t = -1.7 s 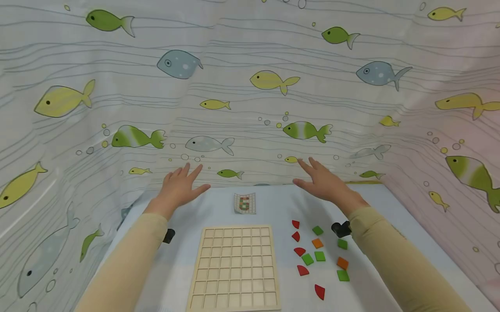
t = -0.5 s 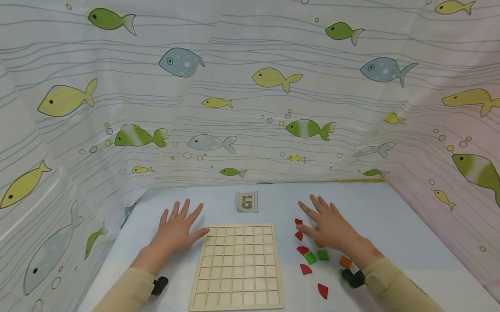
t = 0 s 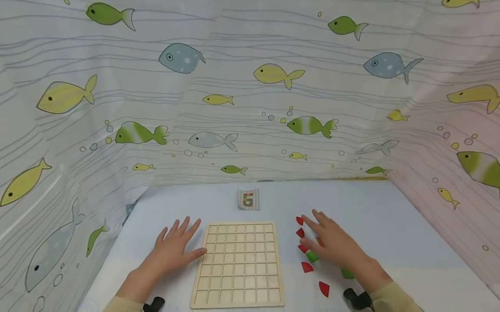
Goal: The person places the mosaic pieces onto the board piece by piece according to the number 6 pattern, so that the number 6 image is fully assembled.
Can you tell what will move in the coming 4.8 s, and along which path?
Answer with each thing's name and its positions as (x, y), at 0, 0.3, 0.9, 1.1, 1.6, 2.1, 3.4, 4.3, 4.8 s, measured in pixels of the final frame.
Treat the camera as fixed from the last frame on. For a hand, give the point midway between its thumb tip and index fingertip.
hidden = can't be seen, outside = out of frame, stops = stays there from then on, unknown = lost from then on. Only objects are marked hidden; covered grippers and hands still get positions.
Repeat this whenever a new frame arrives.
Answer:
red quarter-circle tile: (307, 267) (307, 267) (307, 267) (307, 267) (307, 267) (306, 262) (253, 234) (249, 236) (249, 236)
left hand: (197, 236) (196, 255) (196, 278) stops
right hand: (298, 231) (300, 242) (299, 263) (301, 267) (301, 271) (300, 267) (248, 239) (245, 241) (261, 238)

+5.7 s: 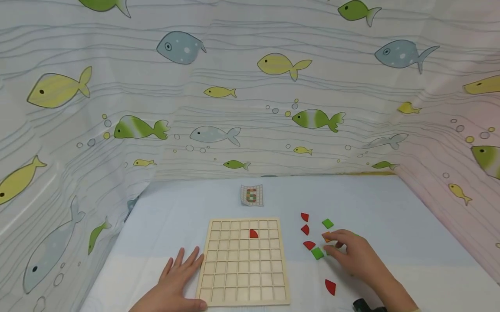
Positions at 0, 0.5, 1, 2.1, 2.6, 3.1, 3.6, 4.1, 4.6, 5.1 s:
orange square tile: (353, 257) (353, 257) (353, 255) (354, 251) (333, 235) (302, 228) (273, 227) (256, 227) (246, 232) (245, 234)
right hand: (320, 245) (344, 249) (347, 257) (351, 257) (329, 241) (297, 235) (269, 231) (252, 231) (241, 236) (239, 238)

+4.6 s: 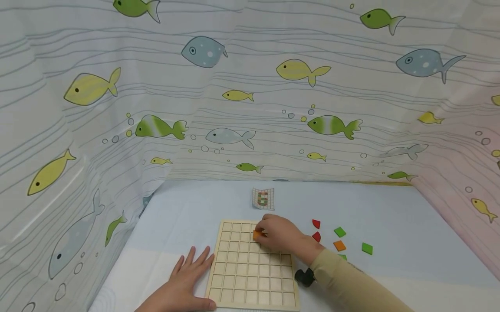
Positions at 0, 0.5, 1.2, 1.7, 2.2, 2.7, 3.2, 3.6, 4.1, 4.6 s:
red quarter-circle tile: (342, 298) (342, 298) (342, 298) (342, 298) (342, 298) (342, 298) (342, 298) (342, 298) (335, 293) (329, 290)
right hand: (252, 238) (250, 240) (248, 240) (261, 236) (281, 238) (305, 251) (324, 271) (337, 293) (328, 297) (326, 296)

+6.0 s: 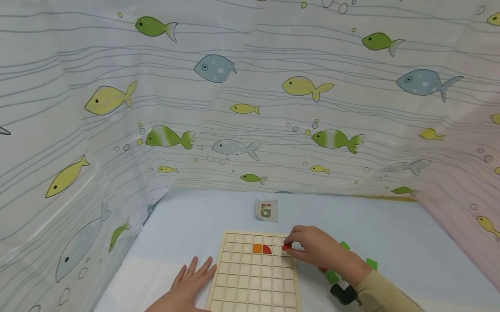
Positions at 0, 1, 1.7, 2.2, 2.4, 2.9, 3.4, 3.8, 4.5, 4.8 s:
red quarter-circle tile: (286, 247) (250, 246) stops
right hand: (282, 253) (244, 251) (242, 253) (245, 249) (252, 252) (273, 250) (295, 255) (317, 260) (355, 284) (363, 294)

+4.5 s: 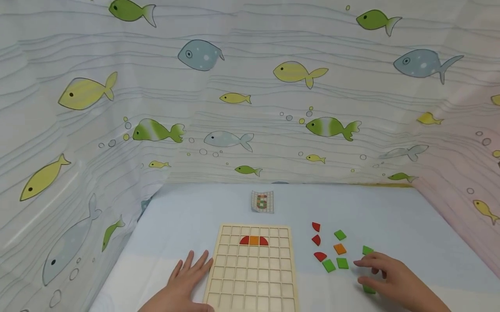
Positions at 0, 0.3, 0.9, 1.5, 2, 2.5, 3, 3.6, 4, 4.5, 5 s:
green square tile: (369, 287) (369, 287) (368, 283) (361, 277) (332, 265) (299, 255) (268, 250) (248, 247) (244, 250) stops
right hand: (351, 275) (359, 283) (362, 287) (354, 282) (331, 272) (294, 261) (262, 253) (242, 249) (239, 253) (237, 258) (240, 255)

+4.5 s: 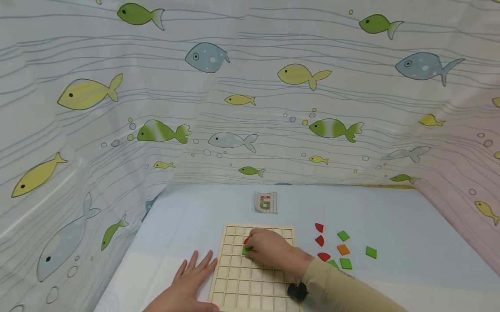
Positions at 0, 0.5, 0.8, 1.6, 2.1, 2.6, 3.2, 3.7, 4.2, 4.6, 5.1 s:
orange square tile: (343, 250) (343, 250) (343, 250) (343, 250) (343, 250) (343, 250) (342, 248) (342, 245) (319, 244) (298, 246) (274, 249)
right hand: (241, 258) (245, 254) (253, 249) (282, 245) (310, 245) (335, 248) (339, 253) (337, 249) (314, 249) (292, 250) (268, 253)

